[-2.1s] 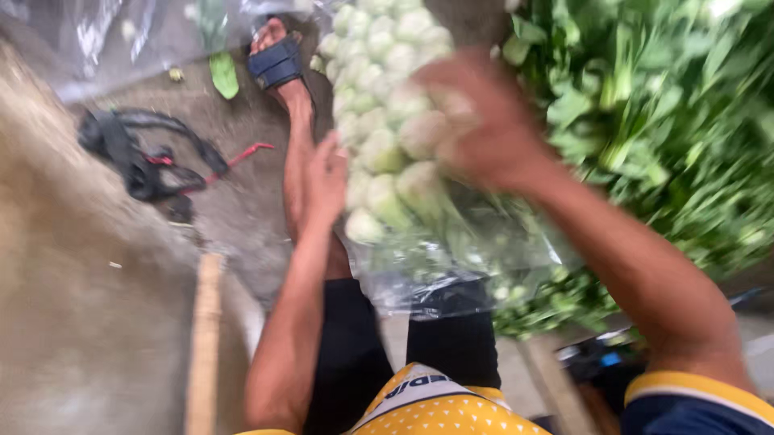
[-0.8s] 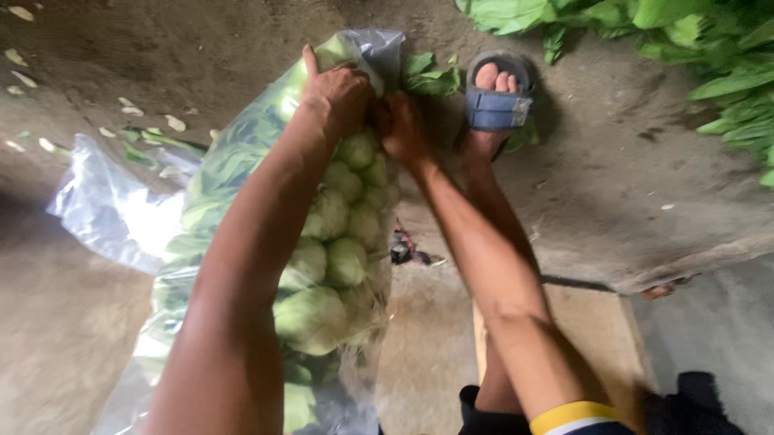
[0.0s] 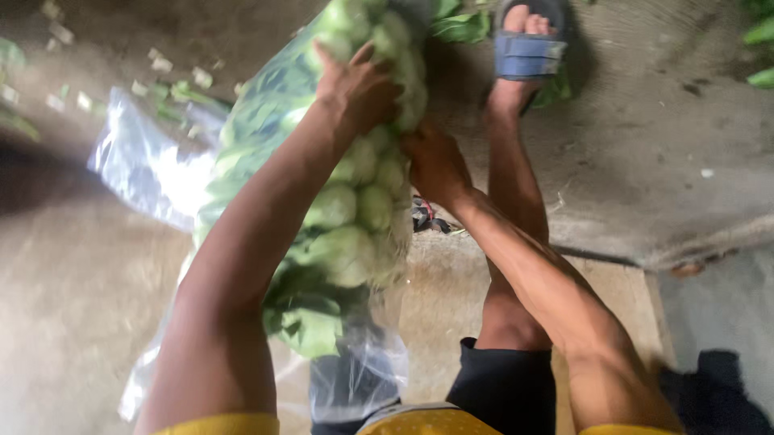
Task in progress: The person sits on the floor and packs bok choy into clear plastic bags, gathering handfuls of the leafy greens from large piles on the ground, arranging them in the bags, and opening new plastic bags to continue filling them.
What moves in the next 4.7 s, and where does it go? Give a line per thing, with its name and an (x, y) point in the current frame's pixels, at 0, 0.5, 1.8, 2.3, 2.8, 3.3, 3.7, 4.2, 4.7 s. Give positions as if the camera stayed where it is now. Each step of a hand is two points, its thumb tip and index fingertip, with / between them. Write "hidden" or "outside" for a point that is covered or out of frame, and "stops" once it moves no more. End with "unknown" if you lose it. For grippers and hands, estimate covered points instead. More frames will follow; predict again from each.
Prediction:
clear bag filled with bok choy: (314, 193) (317, 183) (316, 205) (261, 210) (286, 205) (197, 259) (303, 195) (212, 143) (182, 113)
left hand: (397, 111)/(400, 85) (387, 232)/(384, 220) (251, 101)/(265, 83) (262, 229)/(292, 183) (297, 235)/(323, 203) (133, 271)/(157, 202) (356, 360)/(344, 311) (249, 193)/(249, 174) (89, 145)/(43, 121)
right hand: (415, 157)/(401, 144) (404, 236)/(391, 230) (233, 91)/(267, 99) (289, 199)/(311, 203) (313, 226)/(348, 219) (384, 203)/(395, 159) (424, 233)/(407, 207) (403, 217)/(412, 186) (353, 141)/(367, 117)

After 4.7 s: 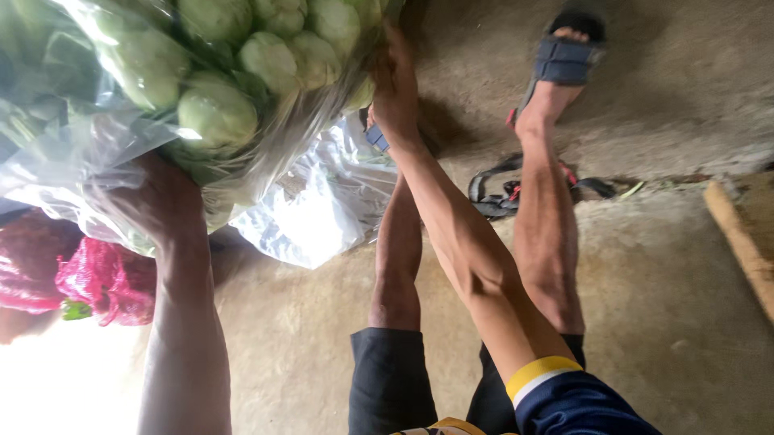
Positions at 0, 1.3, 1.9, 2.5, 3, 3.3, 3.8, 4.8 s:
clear bag filled with bok choy: (193, 85) (175, 108) (205, 187) (498, 333) outside outside outside (534, 296)
left hand: (151, 153)/(115, 139) (239, 121)/(211, 104) (230, 249)/(240, 249) (290, 292)/(299, 298) (652, 312)/(619, 279) (773, 368)/(739, 367) outside/(754, 371) (392, 266)/(397, 257)
right hand: (384, 61)/(387, 22) (312, 176)/(304, 155) (389, 119)/(376, 106) (629, 289)/(626, 291) outside outside outside (363, 153)/(369, 151)

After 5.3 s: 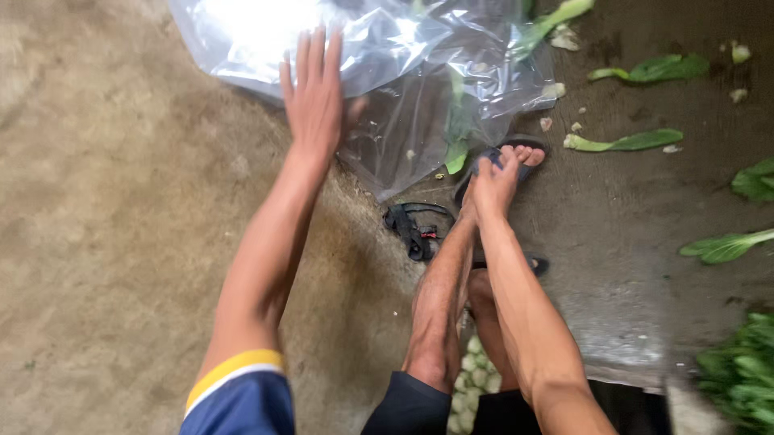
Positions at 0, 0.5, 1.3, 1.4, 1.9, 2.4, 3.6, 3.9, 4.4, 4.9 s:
empty clear plastic bag: (272, 36) (371, 89) (483, 247) (472, 249) outside (465, 290) hidden hidden outside outside
spare clear plastic bags: (435, 91) (435, 91) (435, 91) (435, 91) (393, 127) (383, 101) stops
left hand: (365, 98)/(331, 19) (411, 217)/(413, 189) (367, 305)/(365, 269) (357, 246)/(325, 216) (128, 182)/(127, 184) (384, 252)/(371, 243) unknown
right hand: (481, 131)/(511, 116) outside (448, 192)/(443, 156) (477, 244)/(478, 205) outside (531, 365)/(554, 303) unknown

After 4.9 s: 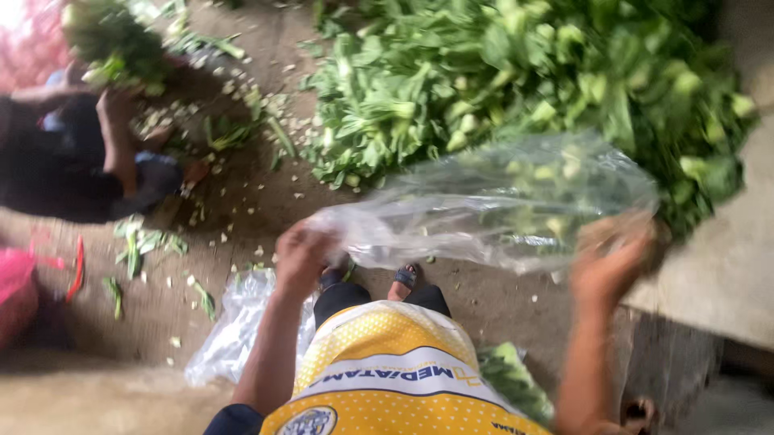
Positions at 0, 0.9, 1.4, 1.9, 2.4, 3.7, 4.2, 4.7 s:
empty clear plastic bag: (496, 205) (376, 231) (360, 262) (356, 291) (376, 238) (341, 251) (339, 264) (348, 252)
left hand: (325, 232)/(328, 235) (306, 256)/(302, 233) (276, 256)/(273, 240) (263, 308)/(272, 268) (298, 202)/(299, 184) (261, 269)/(264, 267) (260, 278)/(260, 259) (264, 252)/(275, 246)
right hand: (601, 228)/(614, 226) (450, 224)/(455, 225) (447, 285)/(453, 276) (455, 316)/(460, 287) (465, 243)/(463, 237) (433, 262)/(432, 255) (440, 271)/(448, 257) (436, 254)/(436, 245)

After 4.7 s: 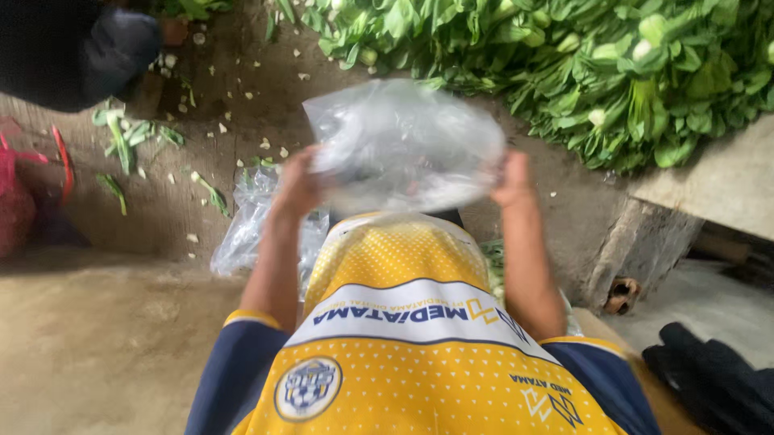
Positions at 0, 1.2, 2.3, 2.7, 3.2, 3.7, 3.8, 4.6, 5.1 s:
empty clear plastic bag: (405, 145) (421, 169) (425, 171) (420, 161) (429, 157) (422, 148) (417, 148) (421, 144) (409, 140)
left hand: (309, 146)/(320, 137) (326, 156)/(322, 142) (322, 166)/(322, 145) (336, 149)/(339, 143) (330, 136)/(327, 123) (336, 146)/(335, 135) (326, 140)/(328, 132) (363, 147)/(372, 142) (309, 121)/(324, 118)
right hand: (506, 148)/(505, 137) (517, 168)/(516, 164) (529, 173)/(541, 161) (510, 163)/(504, 160) (523, 164)/(541, 143) (510, 150)/(526, 113) (508, 152)/(521, 124) (398, 147)/(406, 96) (454, 163)/(459, 104)

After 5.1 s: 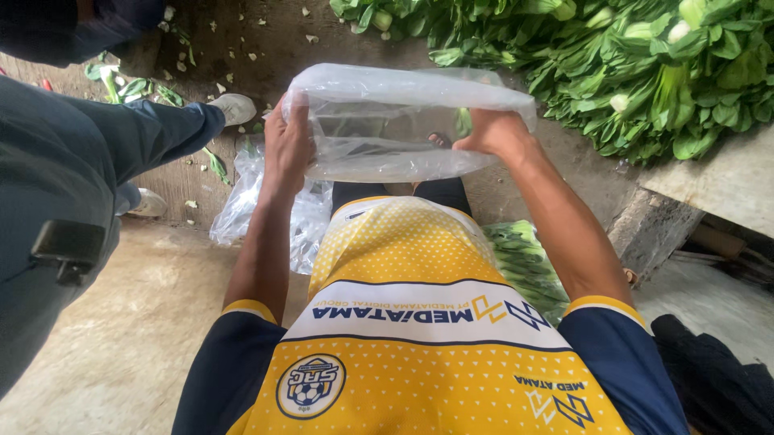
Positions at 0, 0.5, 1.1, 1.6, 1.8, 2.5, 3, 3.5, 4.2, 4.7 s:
empty clear plastic bag: (409, 121) (426, 144) (440, 114) (435, 108) (438, 111) (422, 104) stops
bok choy head: hidden hidden hidden hidden hidden (653, 56) (587, 87) (475, 110) (486, 111) (506, 122)
bok choy head: hidden hidden hidden hidden hidden (677, 116) (677, 116) (681, 93) (512, 115) (525, 130)
bok choy head: hidden hidden hidden hidden hidden hidden hidden (649, 94) (649, 94) (598, 90)
left hand: (299, 95)/(317, 91) (351, 148)/(340, 111) (390, 100)/(397, 75) (424, 117)/(434, 96) (419, 124)/(429, 99) (410, 141)/(422, 106) (508, 124)/(517, 96) (484, 123)/(482, 106) (496, 128)/(499, 111) (513, 141)/(513, 124)
right hand: (457, 145)/(466, 80) (471, 165)/(489, 115) (464, 133)/(470, 113) (455, 101)/(461, 94) (464, 101)/(462, 98) (615, 51)/(622, 46) (577, 92)/(607, 85) (658, 105)/(711, 101) (512, 128)/(530, 110) unknown

